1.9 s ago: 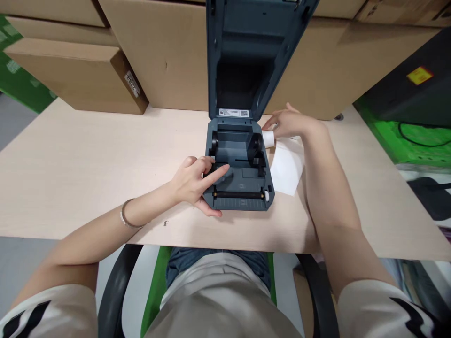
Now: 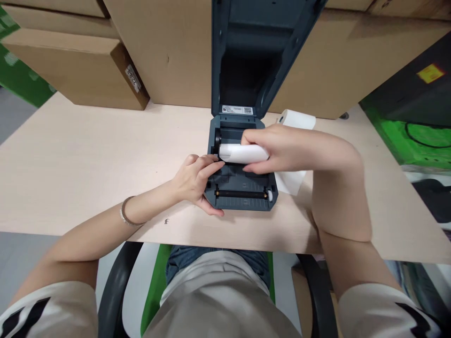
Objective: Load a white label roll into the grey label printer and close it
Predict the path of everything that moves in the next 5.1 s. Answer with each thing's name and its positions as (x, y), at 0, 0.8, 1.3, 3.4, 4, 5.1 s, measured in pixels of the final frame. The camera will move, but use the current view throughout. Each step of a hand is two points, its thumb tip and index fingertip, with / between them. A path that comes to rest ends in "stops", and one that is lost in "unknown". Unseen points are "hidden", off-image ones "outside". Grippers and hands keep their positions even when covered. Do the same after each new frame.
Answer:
grey label printer lid: (255, 52) (255, 52) (255, 52) (246, 154) (245, 157) hidden
left hand: (220, 216)/(225, 163) (221, 213)/(226, 166) (219, 221)/(229, 166) (226, 217)/(237, 225) (226, 216)/(238, 201) (228, 214)/(237, 190)
right hand: (249, 169)/(251, 159) (252, 206)/(239, 202) (238, 225)/(225, 201) (251, 166)/(228, 109) (250, 171)/(229, 113) unknown

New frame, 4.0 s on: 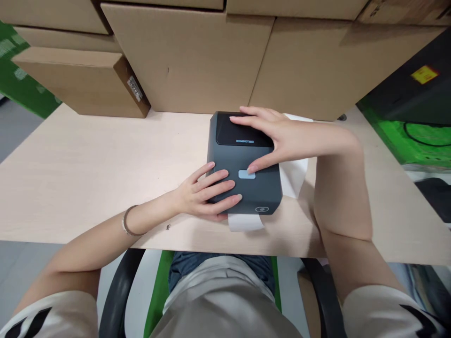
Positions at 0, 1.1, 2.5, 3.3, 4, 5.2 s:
grey label printer lid: (245, 161) hidden (254, 56) stops
small white paper roll: hidden (236, 157) (234, 157) (294, 109) (270, 134) (270, 134)
large white label roll: (299, 119) (299, 119) (299, 119) (299, 119) hidden (237, 148)
left hand: (228, 220)/(239, 205) (230, 219)/(238, 195) (224, 220)/(232, 180) (225, 221)/(238, 172) (224, 221)/(237, 176) (224, 221)/(234, 175)

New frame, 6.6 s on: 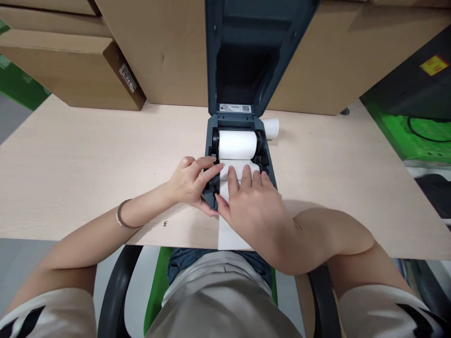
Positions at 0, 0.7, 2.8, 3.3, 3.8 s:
grey label printer lid: (250, 51) (250, 51) (248, 148) (244, 156) (244, 157)
right hand: (219, 194)/(232, 167) (209, 207)/(225, 173) (249, 171)/(234, 123) (246, 192)/(226, 139) (246, 203)/(230, 145)

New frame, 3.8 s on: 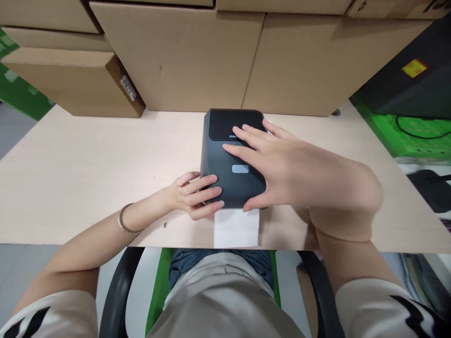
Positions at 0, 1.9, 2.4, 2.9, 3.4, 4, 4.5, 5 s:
grey label printer lid: (238, 158) hidden hidden (242, 54) (241, 59) stops
large white label roll: hidden (232, 147) (232, 147) (232, 147) (231, 146) (232, 142) (293, 105) (286, 121)
left hand: (212, 210)/(214, 198) (211, 213)/(222, 211) (219, 219)/(232, 182) (218, 221)/(226, 194) (216, 215)/(230, 183) (211, 217)/(225, 169) (216, 219)/(226, 166) (216, 218)/(227, 166)

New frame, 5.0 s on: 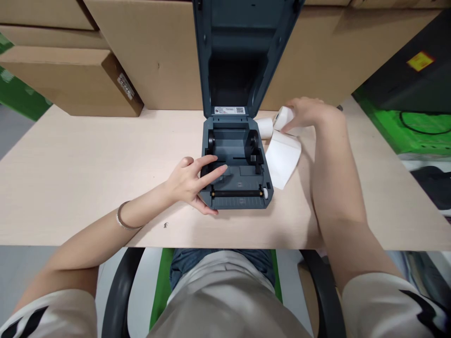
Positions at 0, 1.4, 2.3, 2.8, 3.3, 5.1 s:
small white paper roll: (264, 128) (233, 144) (228, 151) stops
left hand: (216, 217)/(227, 165) (214, 217)/(224, 167) (213, 219)/(223, 168) (215, 220)/(225, 167) (215, 215)/(223, 165) (219, 215)/(228, 225)
right hand: (280, 129)/(284, 109) (238, 143)/(230, 142) (230, 169)/(240, 164) (249, 167)/(248, 163) (250, 189)/(249, 197) unknown

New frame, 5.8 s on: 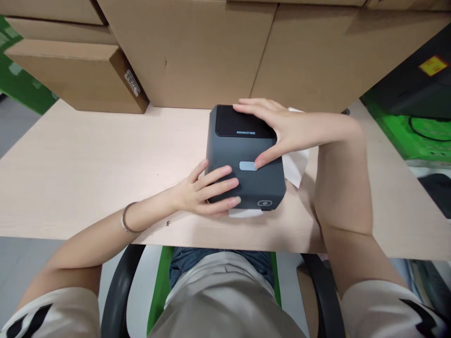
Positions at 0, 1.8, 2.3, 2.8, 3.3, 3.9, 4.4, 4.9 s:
grey label printer lid: (246, 155) (264, 47) (252, 46) stops
small white paper roll: (236, 151) (236, 151) (236, 151) (235, 150) (235, 142) (281, 113) (270, 127) (270, 127)
left hand: (227, 216)/(237, 214) (226, 219)/(224, 161) (226, 216)/(239, 171) (227, 215)/(237, 176) (227, 217)/(235, 173) (227, 215)/(237, 170) (227, 215)/(237, 173) (228, 215)/(238, 169)
right hand: (251, 163)/(229, 106) (287, 53)/(284, 58) (263, 85)/(275, 23) (238, 149)/(239, 148) (242, 136)/(239, 140) (282, 107)/(278, 107) (276, 125)/(274, 110) (292, 133)/(294, 116)

